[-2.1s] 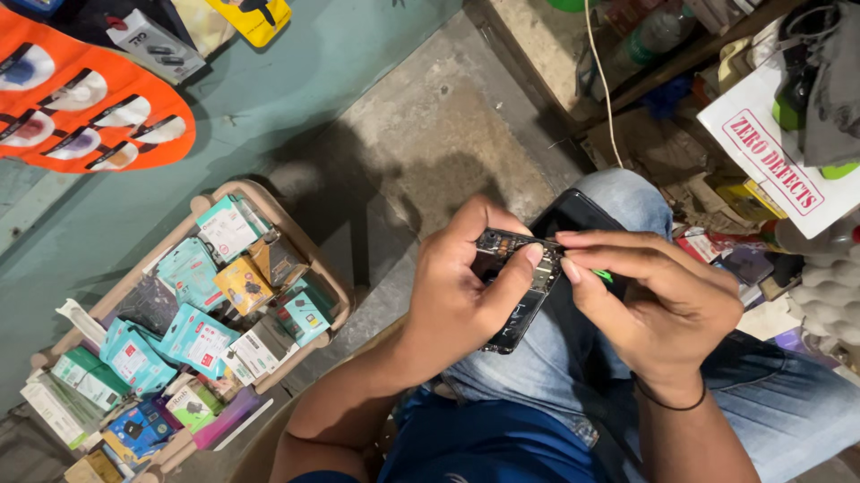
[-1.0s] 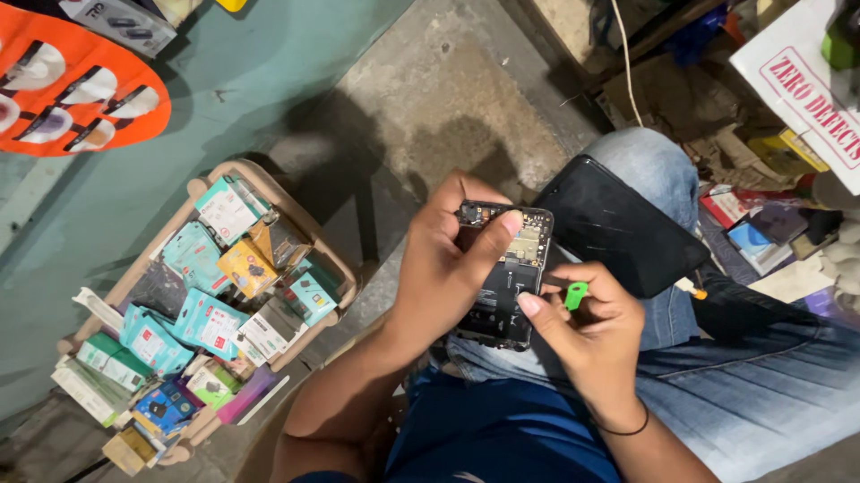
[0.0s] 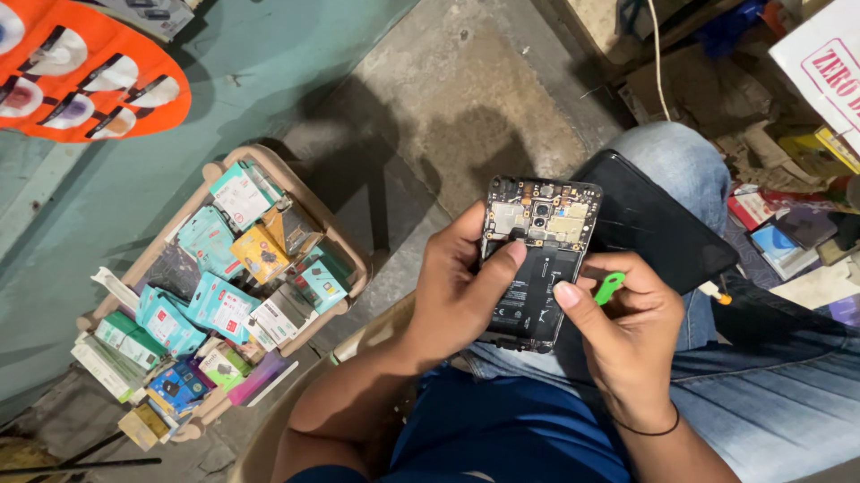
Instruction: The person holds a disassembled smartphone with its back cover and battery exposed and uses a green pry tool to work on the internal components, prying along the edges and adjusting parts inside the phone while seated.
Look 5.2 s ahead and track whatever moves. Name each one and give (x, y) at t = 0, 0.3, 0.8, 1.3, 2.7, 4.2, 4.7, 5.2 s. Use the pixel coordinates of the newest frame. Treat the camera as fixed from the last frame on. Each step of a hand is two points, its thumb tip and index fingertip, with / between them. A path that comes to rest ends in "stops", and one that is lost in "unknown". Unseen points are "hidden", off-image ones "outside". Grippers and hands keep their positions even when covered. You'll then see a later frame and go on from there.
opened smartphone with exposed battery: (533, 264) (523, 256) (506, 262) (503, 265) (493, 267) (506, 255) (508, 262) (515, 263)
green pry tool with metal blade: (607, 288) (611, 279) (612, 269) (612, 259) (550, 249) (520, 248) (523, 253) (528, 253)
left hand: (520, 248)/(537, 215) (510, 238)/(524, 209) (495, 244)/(509, 217) (491, 246)/(506, 218) (483, 255)/(494, 233) (498, 244)/(501, 226) (497, 254)/(500, 234) (505, 253)/(509, 236)
right hand: (565, 289)/(579, 270) (571, 276)/(586, 253) (604, 259)/(600, 244) (590, 252)/(630, 231) (543, 242)/(569, 241) (506, 247)/(518, 250) (511, 253)/(524, 259) (514, 255)/(530, 258)

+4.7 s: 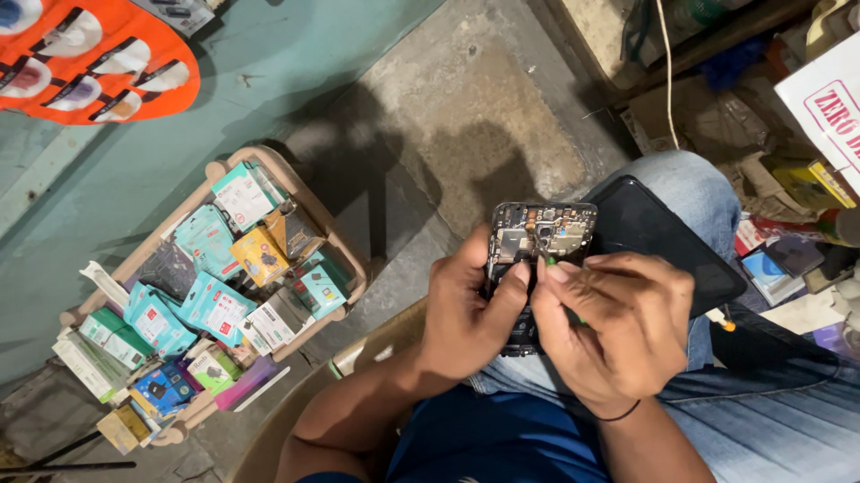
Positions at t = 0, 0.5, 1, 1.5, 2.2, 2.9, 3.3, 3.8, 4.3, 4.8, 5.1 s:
opened smartphone with exposed battery: (533, 275) (542, 277) (548, 289) (552, 293) (549, 292) (547, 292) (545, 294) (558, 300) stops
green pry tool with metal blade: (554, 267) (561, 268) (632, 281) (624, 275) (622, 276) (621, 274) (657, 226) (601, 213) (602, 215) (604, 211) (614, 216)
left hand: (522, 266)/(528, 245) (532, 266)/(537, 248) (534, 279)/(536, 266) (536, 285)/(540, 273) (534, 281)/(542, 267) (534, 281)/(543, 262) (537, 286)/(547, 269) (544, 301)/(535, 288) (543, 300)/(552, 259) (542, 301)/(551, 256) (542, 296)/(535, 290)
right hand: (539, 266)/(556, 273) (544, 268)/(565, 273) (598, 254)/(626, 260) (594, 251)/(615, 245) (591, 251)/(613, 242) (590, 252)/(611, 246) (665, 231)/(685, 233) (573, 263)/(568, 229) (572, 262)/(574, 241) (570, 261)/(572, 239) (602, 274)/(587, 240)

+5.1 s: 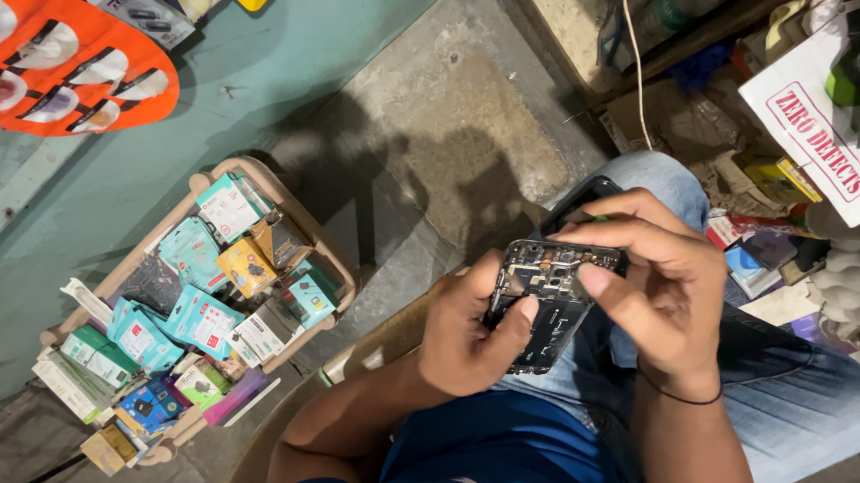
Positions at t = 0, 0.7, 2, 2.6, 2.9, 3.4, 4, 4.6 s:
opened smartphone with exposed battery: (548, 302) (543, 304) (532, 297) (510, 288) (505, 287) (499, 286) (507, 285) (514, 285)
green pry tool with metal blade: (599, 220) (609, 221) (653, 224) (629, 231) (616, 241) (621, 263) (631, 258) (593, 260)
left hand: (534, 299)/(527, 293) (534, 301)/(528, 290) (519, 287)/(534, 266) (498, 275)/(516, 244) (493, 273)/(507, 244) (488, 270)/(503, 238) (493, 271)/(508, 241) (501, 274)/(517, 241)
right hand: (590, 276)/(574, 243) (595, 265)/(583, 243) (637, 235)/(621, 205) (623, 243)/(646, 210) (614, 256)/(623, 224) (592, 262)/(611, 238) (616, 260)/(629, 234) (590, 270)/(604, 269)

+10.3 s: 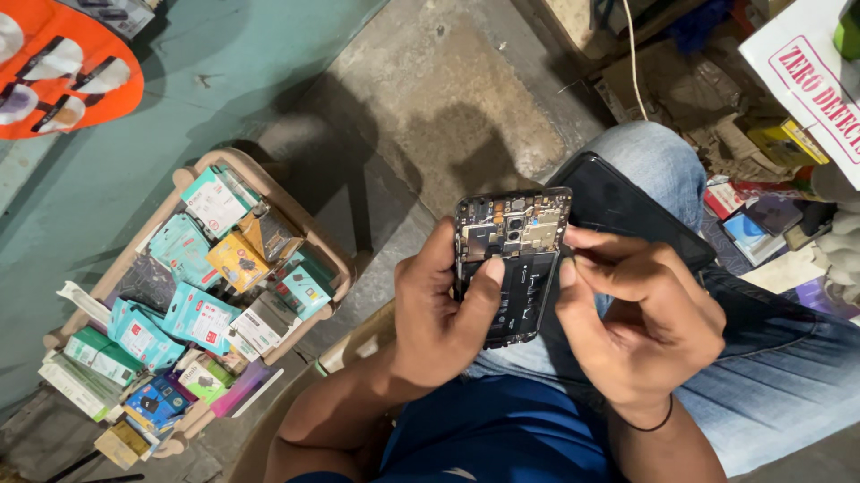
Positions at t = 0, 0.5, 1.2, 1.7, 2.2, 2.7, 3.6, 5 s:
green pry tool with metal blade: (572, 256) (575, 254) (573, 253) (575, 254) (575, 252) (570, 252) (570, 252) (571, 238)

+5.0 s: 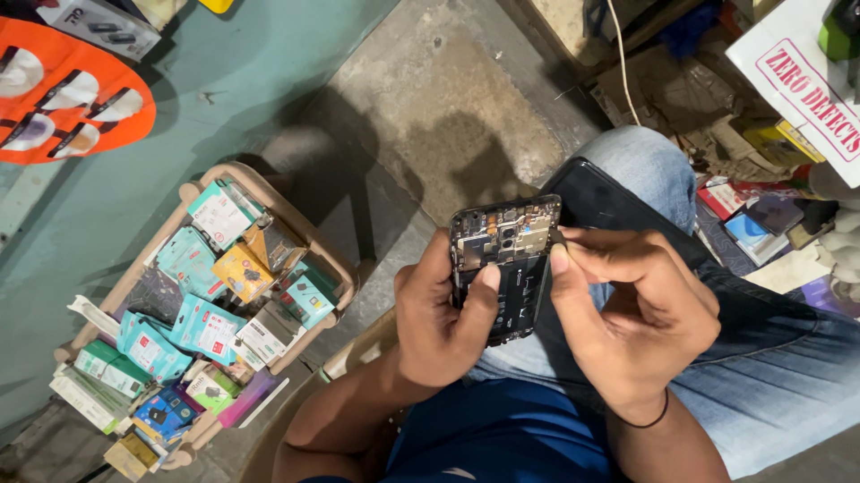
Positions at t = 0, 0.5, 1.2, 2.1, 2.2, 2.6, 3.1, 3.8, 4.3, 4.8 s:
green pry tool with metal blade: (563, 244) (611, 251) (604, 261) (584, 258) (574, 255) (580, 245) (573, 244) (567, 248) (574, 247) (598, 240)
right hand: (559, 258)/(581, 270) (612, 256)/(634, 252) (585, 253)/(614, 240) (574, 251)/(602, 249) (567, 253)/(596, 252) (567, 246)/(598, 250) (564, 245)/(592, 254) (560, 248)/(589, 263) (563, 247)/(592, 261) (587, 239)/(616, 252)

